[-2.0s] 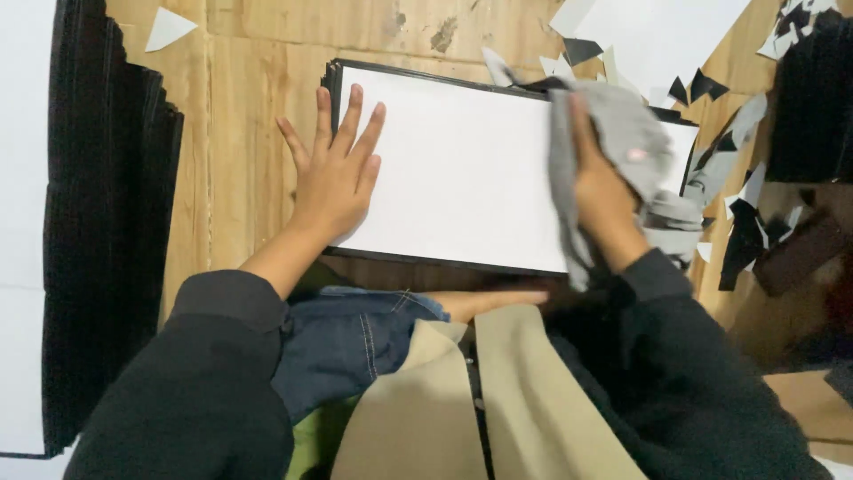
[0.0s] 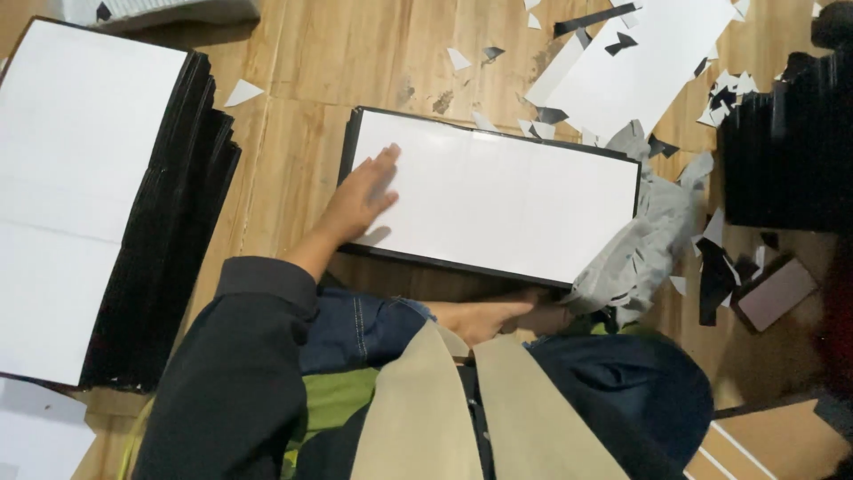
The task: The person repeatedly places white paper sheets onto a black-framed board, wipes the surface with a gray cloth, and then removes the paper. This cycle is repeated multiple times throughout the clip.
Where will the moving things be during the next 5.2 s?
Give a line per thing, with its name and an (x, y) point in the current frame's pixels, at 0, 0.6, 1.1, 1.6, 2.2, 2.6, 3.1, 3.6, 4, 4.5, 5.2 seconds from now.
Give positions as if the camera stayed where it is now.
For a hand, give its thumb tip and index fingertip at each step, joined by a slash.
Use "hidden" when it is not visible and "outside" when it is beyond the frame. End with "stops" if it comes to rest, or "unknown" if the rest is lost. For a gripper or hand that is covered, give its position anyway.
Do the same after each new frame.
brown board with narrow black frame: hidden (458, 183) (489, 202) (483, 212) stops
left hand: (395, 194)/(400, 156) (324, 175)/(332, 164) (359, 205)/(338, 163) (383, 211)/(337, 179) (408, 280)/(454, 217) (376, 173)/(334, 125) (374, 171)/(346, 156) stops
right hand: (763, 167)/(749, 156) (620, 252)/(640, 238) (635, 234)/(668, 219) (601, 247)/(633, 232) (611, 237)/(645, 210) (637, 233)/(643, 221) (630, 231)/(624, 231) (632, 234)/(625, 235) stops

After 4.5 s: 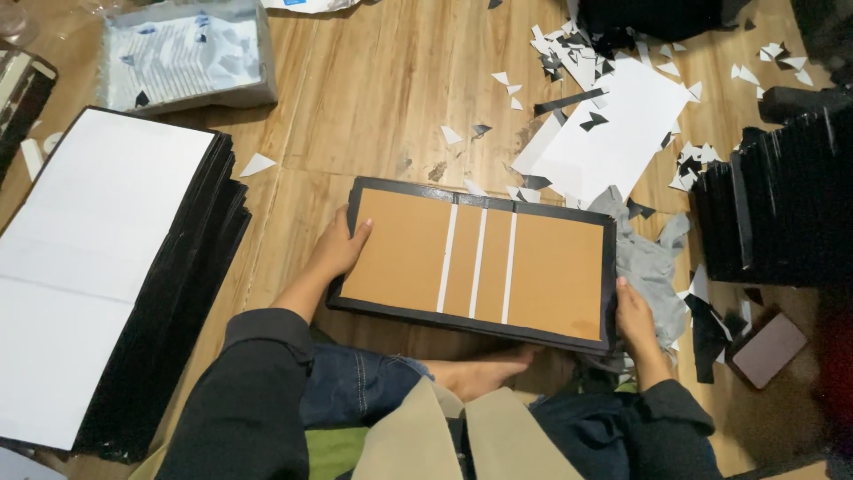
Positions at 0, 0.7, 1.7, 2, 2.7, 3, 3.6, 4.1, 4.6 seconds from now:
white paper sheet: hidden hidden hidden outside outside outside outside (433, 76) (521, 89)
left hand: (373, 220)/(347, 209) (371, 218)/(346, 207) (357, 199)/(332, 187) (387, 128)/(368, 107) (386, 132)/(387, 83) (377, 143)/(364, 101) (393, 101)/(338, 73) (399, 148)/(391, 134) (459, 128)/(443, 128)
right hand: (618, 278)/(613, 280) (617, 281)/(620, 280) (625, 270)/(623, 263) (588, 265)/(621, 242) (570, 245)/(600, 208) (489, 201)/(501, 191) (488, 198)/(501, 189) (489, 201)/(503, 191) (486, 202)/(509, 175)

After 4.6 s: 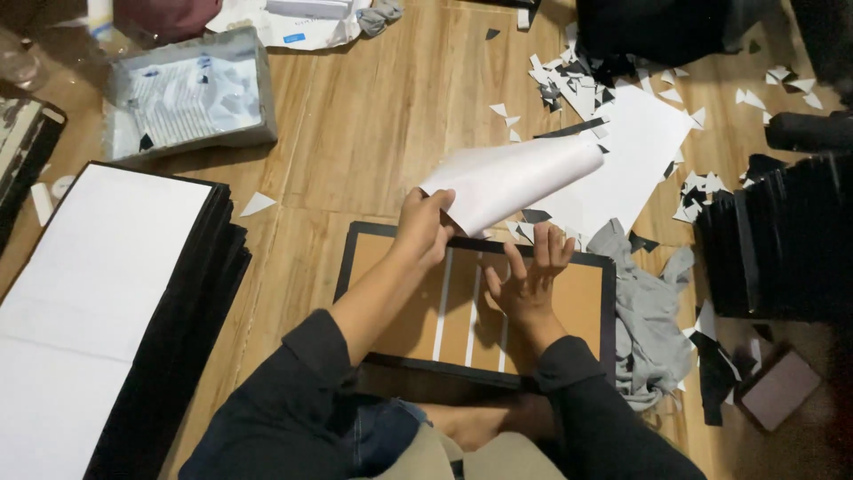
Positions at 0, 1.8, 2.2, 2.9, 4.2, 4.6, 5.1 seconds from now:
white paper sheet: (513, 180) (531, 267) (470, 322) (472, 307) (475, 300) stops
left hand: (456, 186)/(440, 181) (342, 205)/(316, 214) (345, 272)/(344, 267) (347, 267)/(358, 238) (342, 269)/(351, 243) (343, 268)/(351, 240) (351, 266)/(355, 241)

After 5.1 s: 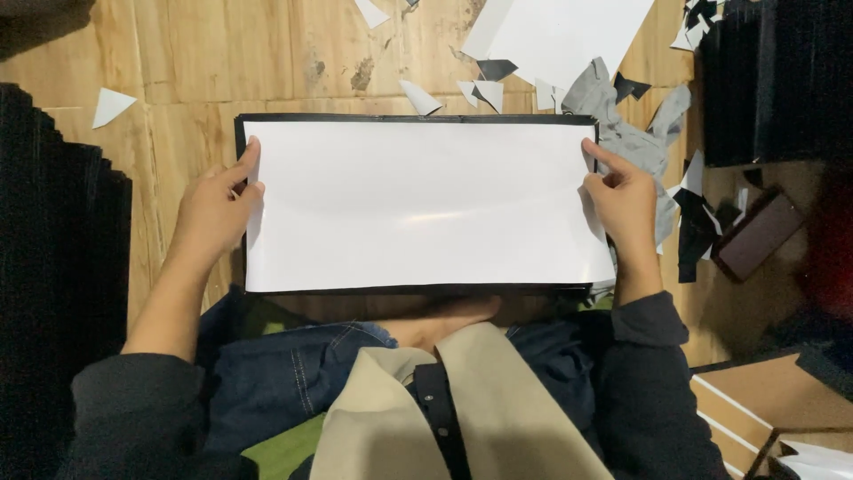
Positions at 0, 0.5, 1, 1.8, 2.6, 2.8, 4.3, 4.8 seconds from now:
gray cloth: (637, 147) (637, 147) (637, 147) (555, 247) (564, 249) (537, 224) (461, 250) (584, 178)
left hand: (257, 185)/(255, 149) (408, 186)/(410, 140) (308, 181)/(275, 134) (372, 226)/(370, 169) (354, 222)/(349, 163) (354, 222)/(349, 163) (324, 191)/(305, 142) (307, 190)/(289, 141)
right hand: (594, 182)/(590, 147) (405, 191)/(408, 141) (605, 186)/(618, 164) (466, 284)/(449, 265) (510, 289)/(509, 275) (494, 250)/(486, 241) (388, 281)/(369, 258) (538, 154)/(552, 111)

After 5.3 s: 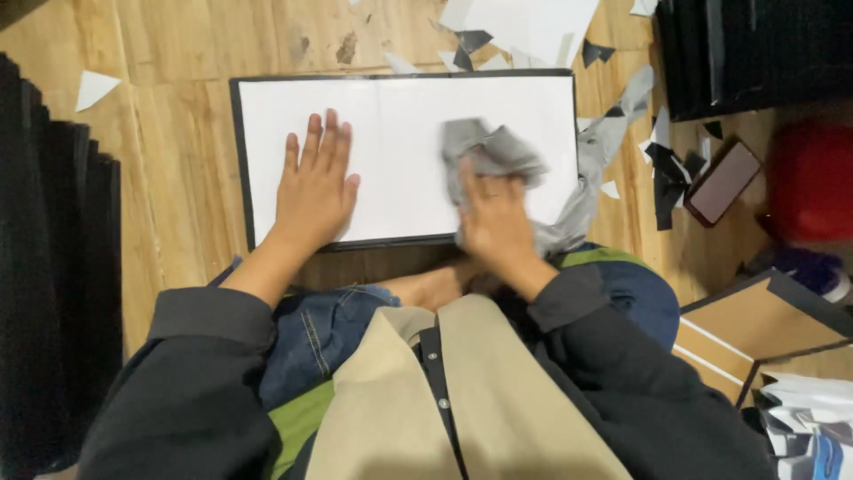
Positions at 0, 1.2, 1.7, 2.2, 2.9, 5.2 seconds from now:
gray cloth: (520, 180) (565, 133) (613, 174) (566, 95) (412, 135) (617, 160)
left hand: (352, 176)/(338, 127) (284, 152)/(259, 109) (283, 155)/(259, 110) (237, 143)/(221, 113) (290, 163)/(233, 112) (304, 152)/(281, 104)
right hand: (462, 213)/(465, 165) (530, 158)/(539, 117) (643, 160)/(642, 178) (579, 100)/(577, 66) (299, 153)/(272, 118) (786, 100)/(775, 63)

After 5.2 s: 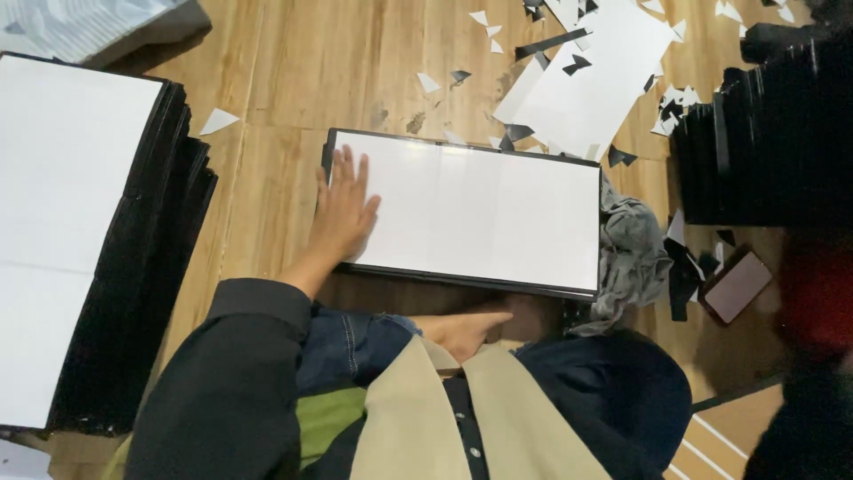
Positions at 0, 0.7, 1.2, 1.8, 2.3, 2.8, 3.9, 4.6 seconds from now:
brown board with wide black ends: hidden (478, 170) (474, 216) (462, 217) stops
white paper sheet: hidden hidden hidden hidden hidden hidden (352, 66) (358, 49)
left hand: (374, 197)/(363, 159) (332, 168)/(329, 155) (329, 180)/(318, 166) (361, 196)/(317, 153) (516, 381)/(506, 333) (510, 413)/(509, 407) (291, 110)/(265, 94) (323, 123)/(305, 121)
right hand: (766, 200)/(758, 175) (589, 222)/(621, 205) (617, 233)/(619, 215) (589, 231)/(607, 213) (582, 225)/(601, 209) (585, 226)/(601, 209) (537, 207)/(544, 190) (535, 202)/(540, 187)

